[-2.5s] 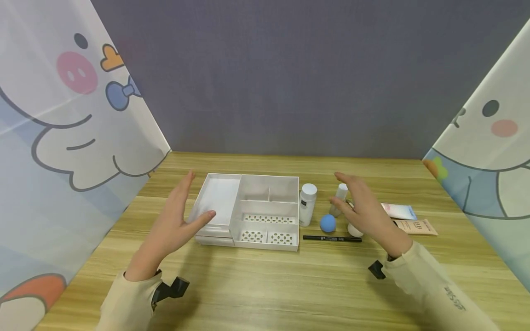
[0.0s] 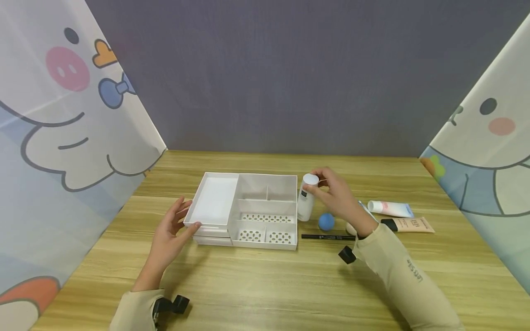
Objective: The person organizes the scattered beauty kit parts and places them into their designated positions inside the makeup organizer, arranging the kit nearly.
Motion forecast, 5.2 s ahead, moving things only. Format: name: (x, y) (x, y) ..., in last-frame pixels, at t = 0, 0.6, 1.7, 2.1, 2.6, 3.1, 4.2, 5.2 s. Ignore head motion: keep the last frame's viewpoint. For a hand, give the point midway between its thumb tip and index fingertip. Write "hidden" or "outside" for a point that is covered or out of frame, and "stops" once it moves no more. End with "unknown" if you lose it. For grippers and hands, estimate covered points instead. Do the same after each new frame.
white bottle with dark label: (307, 198) (309, 187) (289, 169) (276, 167) (262, 170) (252, 178) (247, 188) (246, 187)
right hand: (308, 183) (310, 170) (288, 153) (274, 151) (258, 156) (247, 163) (240, 180) (240, 178)

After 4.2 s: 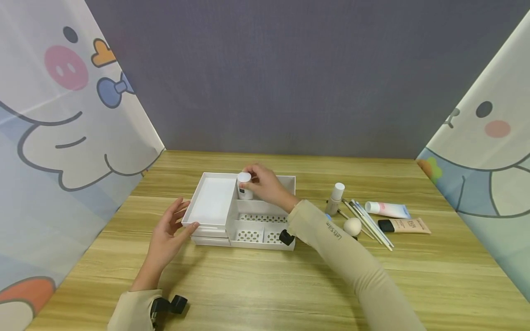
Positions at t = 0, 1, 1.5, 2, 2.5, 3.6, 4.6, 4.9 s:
right hand: (238, 181) (238, 178) (251, 169) (280, 163) (309, 159) (339, 183) (340, 189) (339, 188)

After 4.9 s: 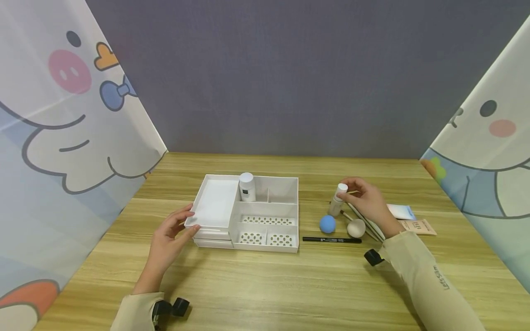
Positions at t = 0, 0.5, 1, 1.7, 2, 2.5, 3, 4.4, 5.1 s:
small beige bottle with white cap: (338, 200) (336, 189) (329, 178) (314, 169) (307, 167) (289, 170) (276, 173) (262, 187) (262, 192)
right hand: (343, 190) (341, 177) (331, 164) (316, 154) (308, 152) (288, 156) (273, 161) (258, 177) (257, 187)

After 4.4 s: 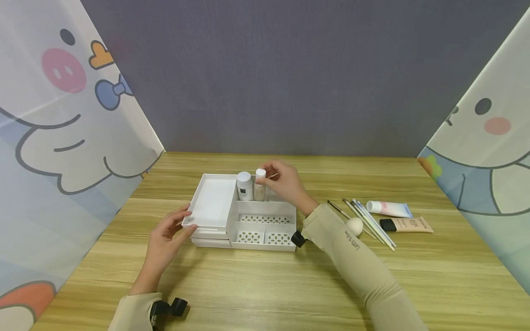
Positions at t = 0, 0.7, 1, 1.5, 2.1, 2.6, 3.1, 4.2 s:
right hand: (256, 177) (255, 186) (255, 188) (255, 190) (262, 181) (283, 170) (310, 165) (359, 184)

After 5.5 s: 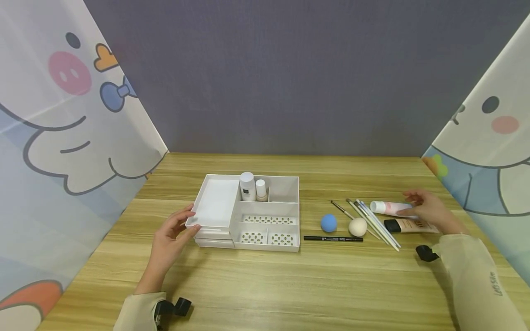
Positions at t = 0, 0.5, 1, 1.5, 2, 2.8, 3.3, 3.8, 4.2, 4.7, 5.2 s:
white, pink and blue tube: (393, 209) (392, 208) (393, 207) (393, 206) (393, 201) (389, 189) (385, 186) (383, 180) (377, 176) (364, 174) (348, 173)
right hand: (406, 206) (415, 211) (416, 211) (420, 211) (422, 203) (414, 181) (406, 174) (405, 168) (396, 162) (380, 158) (361, 155)

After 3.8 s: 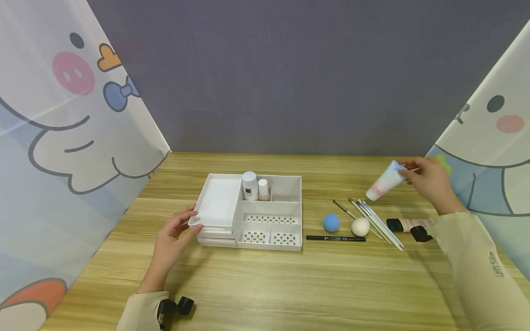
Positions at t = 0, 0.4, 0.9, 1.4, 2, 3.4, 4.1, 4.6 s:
white, pink and blue tube: (387, 180) (380, 177) (368, 174) (352, 173) (335, 170) (290, 175) (281, 187) (279, 191)
right hand: (408, 168) (399, 162) (383, 158) (364, 155) (345, 152) (293, 160) (280, 174) (276, 182)

